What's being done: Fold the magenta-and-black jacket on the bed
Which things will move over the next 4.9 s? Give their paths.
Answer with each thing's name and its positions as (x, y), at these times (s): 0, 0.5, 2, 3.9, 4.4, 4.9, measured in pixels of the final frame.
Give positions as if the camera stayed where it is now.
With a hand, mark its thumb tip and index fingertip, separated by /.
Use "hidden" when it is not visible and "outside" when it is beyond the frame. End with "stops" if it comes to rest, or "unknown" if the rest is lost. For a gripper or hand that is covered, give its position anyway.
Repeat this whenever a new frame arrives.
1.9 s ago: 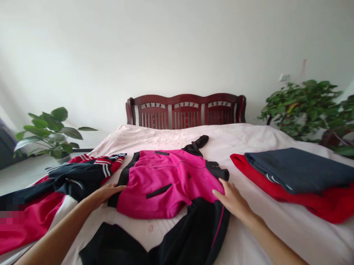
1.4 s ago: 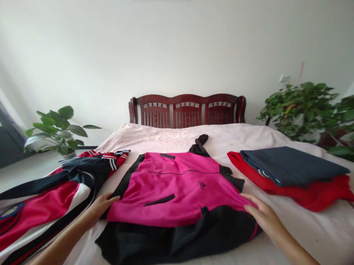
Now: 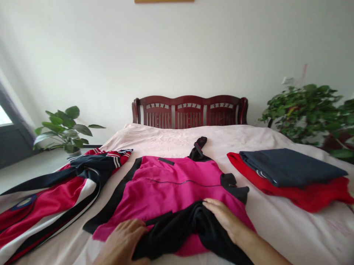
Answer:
magenta-and-black jacket: (178, 191) (179, 192) (184, 199) (184, 195) (177, 191) (178, 194)
left hand: (141, 250)/(147, 230) (149, 186)/(152, 190) unknown
right hand: (202, 202)/(200, 202) (202, 204)/(198, 208) (198, 150)/(198, 148) unknown

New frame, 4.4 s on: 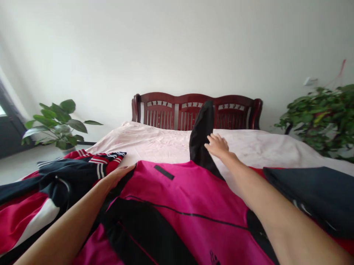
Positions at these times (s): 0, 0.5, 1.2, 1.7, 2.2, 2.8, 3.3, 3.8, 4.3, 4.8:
magenta-and-black jacket: (177, 217) (178, 221) (188, 239) (187, 243) (188, 247) (182, 229) (185, 240) (188, 240) stops
left hand: (137, 164)/(134, 169) (110, 219)/(107, 216) outside/(82, 259) outside (84, 251)/(80, 260) (100, 222)/(94, 229) (108, 220)/(103, 210) (96, 230)/(102, 210) (97, 227)/(103, 210) (97, 225)/(103, 210)
right hand: (206, 143)/(208, 135) (261, 225)/(260, 214) outside/(248, 257) outside outside/(268, 259) (261, 214)/(266, 211) (256, 249)/(250, 224) outside/(251, 248) (263, 264)/(249, 242) outside/(251, 244)

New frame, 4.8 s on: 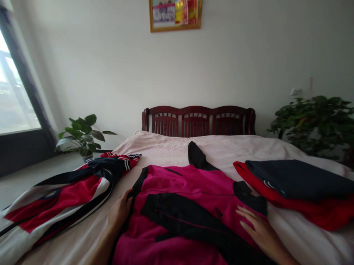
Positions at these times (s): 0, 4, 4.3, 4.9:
left hand: (131, 196)/(132, 190) (162, 175)/(160, 171) (167, 179)/(163, 171) (158, 176)/(157, 172)
right hand: (241, 221)/(235, 211) (168, 217)/(158, 215) (192, 179)/(192, 173) (203, 172)/(202, 166)

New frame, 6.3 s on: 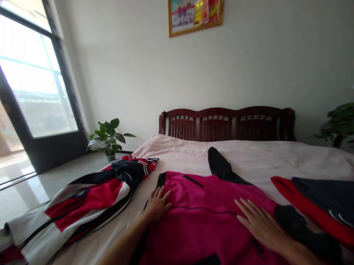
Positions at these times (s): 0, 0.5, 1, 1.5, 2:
magenta-and-black jacket: (215, 217) (209, 221) (207, 219) (211, 221) (211, 222)
left hand: (171, 203)/(171, 191) (138, 210)/(145, 209) (148, 206)/(147, 210) (142, 205)/(142, 213) (151, 208)/(146, 207)
right hand: (243, 220)/(236, 204) (257, 233)/(252, 215) (271, 228)/(264, 215) (294, 222)/(299, 220) (258, 237)/(256, 218)

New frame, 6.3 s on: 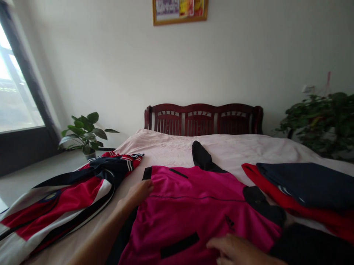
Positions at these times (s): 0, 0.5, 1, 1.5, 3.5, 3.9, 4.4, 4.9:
left hand: (152, 187)/(151, 193) (148, 177)/(148, 173) (147, 179)/(149, 172) (154, 176)/(149, 172) (160, 208)/(159, 193) (157, 207)/(159, 192) (130, 224)/(135, 218) (121, 241)/(130, 232)
right hand: (222, 262)/(207, 248) (188, 171)/(185, 170) (180, 164)/(181, 166) (184, 173)/(183, 169) unknown

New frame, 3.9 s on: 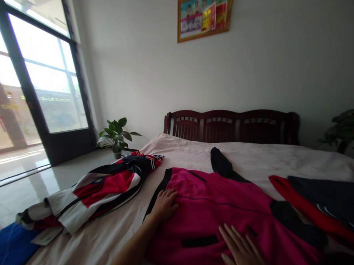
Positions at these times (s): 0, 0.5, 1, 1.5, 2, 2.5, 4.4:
magenta-and-black jacket: (217, 210) (217, 210) (217, 210) (214, 215) (211, 211) (207, 205) (210, 201)
left hand: (178, 203)/(179, 191) (156, 213)/(159, 209) (149, 224)/(156, 220) (127, 255)/(145, 230) (144, 220)/(147, 215) (158, 193)/(157, 198) (172, 194)/(182, 193)
right hand: (224, 253)/(218, 230) (224, 255)/(219, 229) (227, 256)/(216, 234) outside (250, 256)/(245, 263) (229, 210)/(230, 210) (245, 213)/(238, 191)

